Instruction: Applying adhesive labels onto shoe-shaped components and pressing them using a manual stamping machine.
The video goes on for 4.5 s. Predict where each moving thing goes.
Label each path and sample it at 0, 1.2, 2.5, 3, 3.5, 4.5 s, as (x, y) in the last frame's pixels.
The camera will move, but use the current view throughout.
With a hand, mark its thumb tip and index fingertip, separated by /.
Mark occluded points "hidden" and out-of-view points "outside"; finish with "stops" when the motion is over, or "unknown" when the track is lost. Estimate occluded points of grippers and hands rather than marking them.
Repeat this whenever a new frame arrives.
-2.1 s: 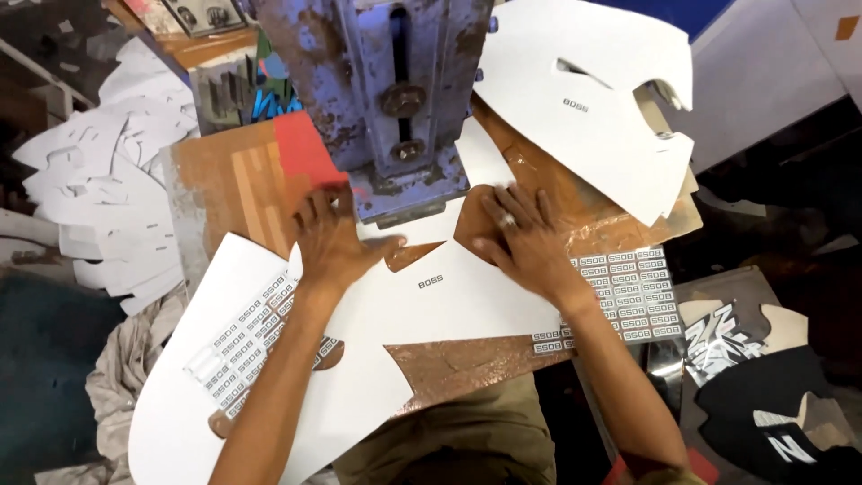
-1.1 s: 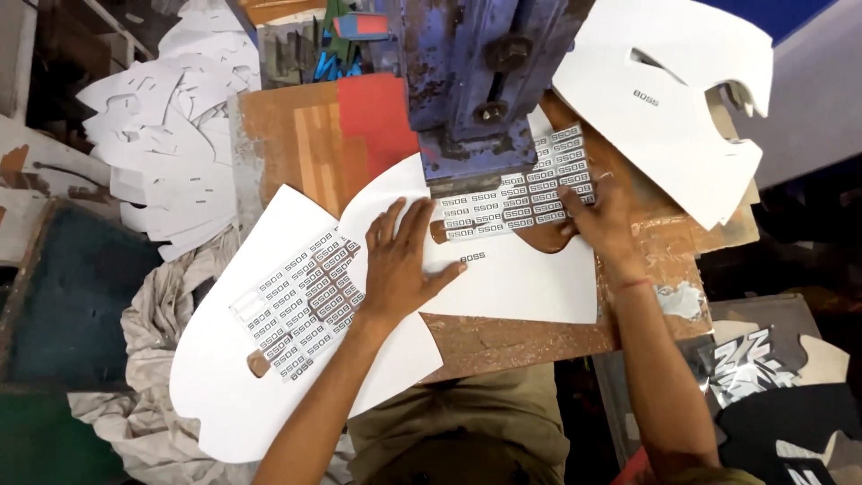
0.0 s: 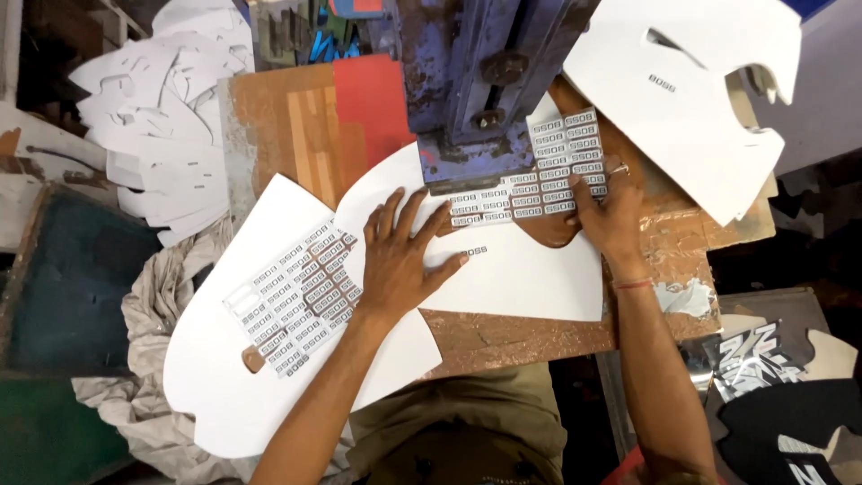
clear BOSS label sheet: (294, 299) hidden (621, 270) (713, 293) stops
clear BOSS label sheet: (528, 182) (535, 179) (535, 179) (492, 177) (316, 263) (286, 270)
white shoe upper piece: (467, 245) (467, 245) (467, 245) (445, 245) (298, 323) (284, 333)
white shoe upper piece: (667, 71) (667, 71) (667, 71) (667, 71) outside (471, 245)
right hand: (573, 173)/(578, 168) (475, 363)/(518, 251) (672, 277)/(676, 272) (609, 173)/(678, 97) (816, 201)/(811, 180) (521, 222)/(540, 173)

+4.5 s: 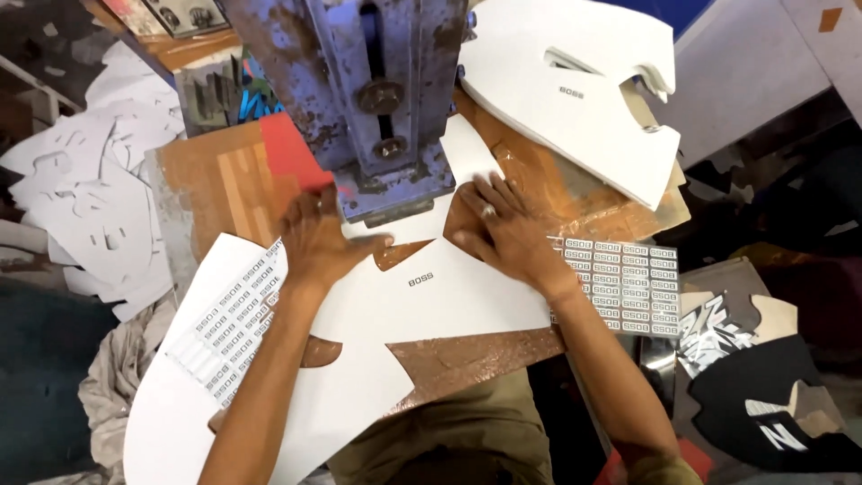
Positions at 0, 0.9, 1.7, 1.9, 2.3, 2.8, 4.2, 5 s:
clear BOSS label sheet: (614, 286) (429, 256) (446, 213) (449, 210) (453, 211) stops
clear BOSS label sheet: (236, 330) (236, 330) (236, 330) (236, 330) (236, 330) (236, 330) (396, 302) (542, 262)
white shoe upper piece: (249, 384) (249, 384) (249, 384) (249, 384) (249, 384) (249, 384) (380, 356) (55, 379)
left hand: (390, 246)/(336, 190) (398, 288)/(379, 239) (404, 272)/(384, 233) (404, 272)/(384, 232) (405, 272)/(386, 233) (404, 274)/(385, 234) (344, 279)/(350, 288) (61, 461)/(48, 460)
right hand: (463, 242)/(473, 193) (501, 229)/(502, 210) (508, 191)/(511, 183) (508, 192)/(512, 184) (508, 191)/(511, 185) (508, 195)/(511, 184) (435, 303)/(442, 281) (587, 261)/(598, 251)

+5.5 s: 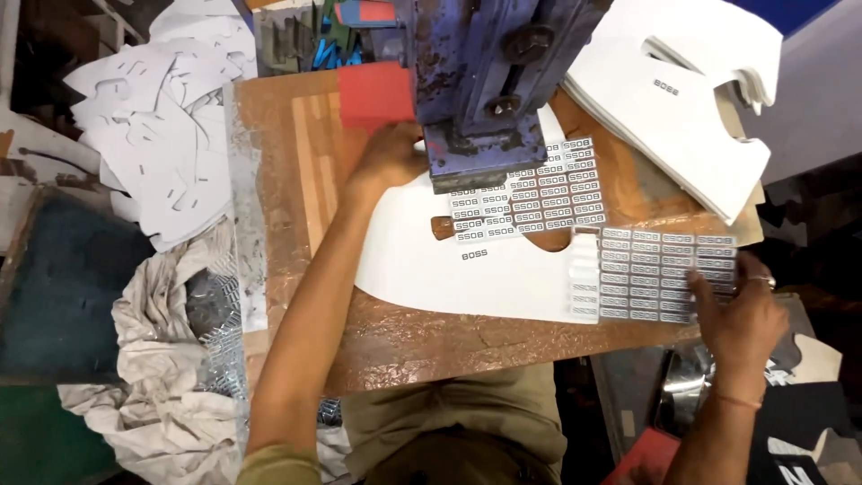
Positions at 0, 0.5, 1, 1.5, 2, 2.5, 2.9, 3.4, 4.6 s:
clear BOSS label sheet: (531, 195) (325, 268) (298, 277) stops
clear BOSS label sheet: (653, 276) (642, 262) (642, 262) (642, 262) (642, 262) (702, 245) (511, 270) (527, 178) (537, 166)
white shoe upper piece: (467, 245) (296, 332) (288, 339) stops
white shoe upper piece: (671, 75) (671, 75) (851, 144) (483, 320) (474, 240) (474, 232) stops
left hand: (435, 157)/(434, 138) (239, 291)/(212, 283) (361, 238)/(354, 187) (449, 290)/(414, 214) (443, 216)/(406, 156) (443, 208)/(414, 154) (458, 261)/(445, 206) (461, 250)/(442, 202) (467, 249)/(452, 203)
right hand: (685, 273)/(724, 260) (628, 165)/(663, 121) (801, 193)/(805, 168) (511, 299)/(525, 244) (503, 215)/(519, 172) (740, 287)/(745, 292) (584, 276)/(587, 265) (571, 169)/(577, 153) (573, 160)/(574, 162)

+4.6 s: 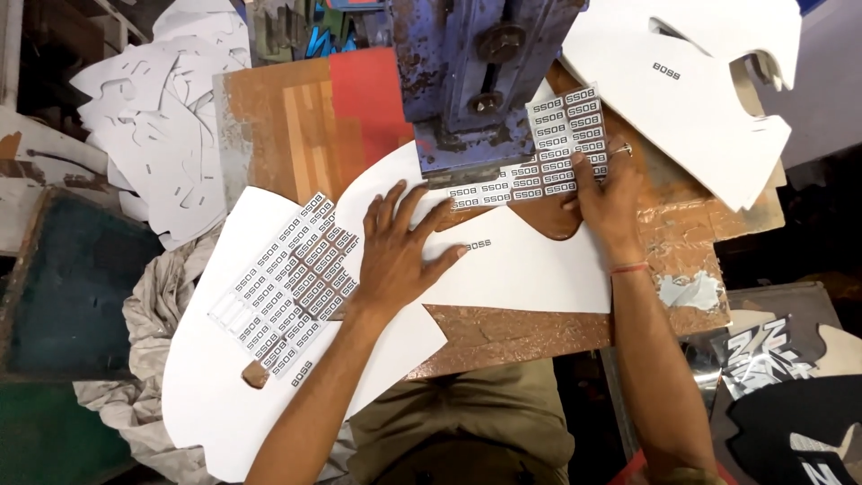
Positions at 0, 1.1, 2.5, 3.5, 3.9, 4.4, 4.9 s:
clear BOSS label sheet: (287, 286) (287, 286) (440, 434) (657, 284) stops
clear BOSS label sheet: (536, 162) (532, 165) (534, 174) (534, 174) (286, 271) (279, 272) (279, 272)
white shoe upper piece: (282, 348) (282, 348) (440, 315) hidden hidden hidden hidden
white shoe upper piece: (471, 237) (471, 237) (471, 237) (470, 242) (282, 354) stops
white shoe upper piece: (671, 59) (671, 59) (671, 59) (671, 59) (806, 42) (478, 321) (474, 241)
left hand: (465, 251)/(447, 203) (464, 250)/(446, 202) (413, 248)/(410, 242) (416, 157)/(417, 136) (231, 310)/(196, 296) (441, 290)/(419, 223) (445, 208)/(403, 140)
right hand: (576, 151)/(577, 152) (576, 152)/(581, 148) (527, 400)/(501, 389) (658, 197)/(735, 139) (741, 112)/(746, 123) (540, 383)/(534, 330) (507, 218)/(525, 163)

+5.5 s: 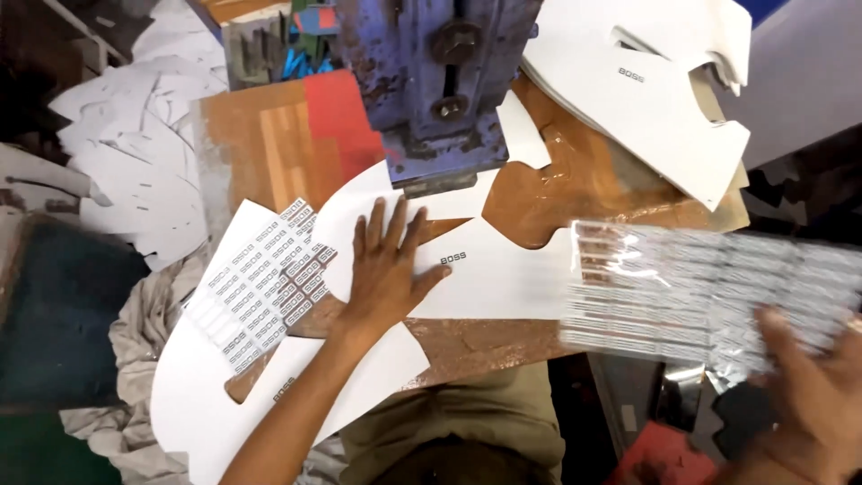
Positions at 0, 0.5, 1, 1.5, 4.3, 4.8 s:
clear BOSS label sheet: (707, 294) (515, 182) (512, 183) (513, 180) (493, 203) (344, 250)
clear BOSS label sheet: (263, 286) (263, 286) (263, 286) (263, 286) hidden (666, 297)
white shoe upper piece: (265, 366) (265, 366) (265, 366) (265, 366) outside hidden
white shoe upper piece: (447, 249) (447, 249) (447, 249) (447, 249) (447, 249) (325, 321)
white shoe upper piece: (636, 65) (636, 65) (636, 65) (636, 65) (636, 65) (671, 85)
left hand: (448, 271)/(421, 213) (451, 267)/(421, 213) (451, 263)/(430, 214) (452, 261)/(429, 210) (383, 186)/(360, 152) (260, 281)/(243, 269)
right hand: (750, 315)/(769, 301) (555, 182)/(558, 168) (556, 178)/(559, 169) (555, 178)/(560, 175) unknown

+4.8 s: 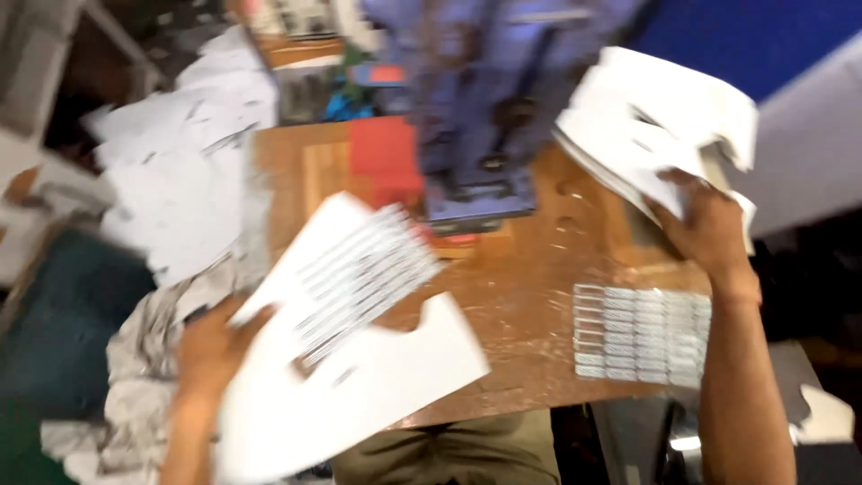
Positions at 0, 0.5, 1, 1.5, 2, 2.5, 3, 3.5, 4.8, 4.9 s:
clear BOSS label sheet: (361, 280) (314, 305) (314, 305) (314, 305) (314, 305) (314, 305) (314, 305) (314, 305) (314, 305) (301, 308)
clear BOSS label sheet: (642, 335) (642, 335) (642, 335) (642, 335) (642, 335) (667, 326) (507, 216) (512, 216) (522, 194) (522, 194)
white shoe upper piece: (337, 350) (297, 376) (297, 376) (297, 376) (297, 376) (297, 376) (297, 376) (297, 376) (297, 376) (285, 381)
white shoe upper piece: (653, 135) (481, 344) (472, 343) (461, 270) (481, 282) (470, 277) stops
left hand: (277, 310)/(259, 299) (393, 287)/(403, 241) (446, 285)/(415, 226) (433, 246)/(401, 192) (449, 258)/(427, 204) (457, 297)/(437, 246) (464, 299)/(434, 243) (466, 294)/(449, 248) (406, 291)/(397, 244) (319, 303)/(299, 252)
right hand: (666, 204)/(676, 179) (552, 422)/(525, 372) (499, 310)/(507, 254) (488, 257)/(503, 208) (560, 295)/(585, 244) (689, 341)/(710, 312) (530, 206)/(539, 186) (531, 201)/(539, 181) (549, 206)/(570, 173) (573, 240)/(589, 210)

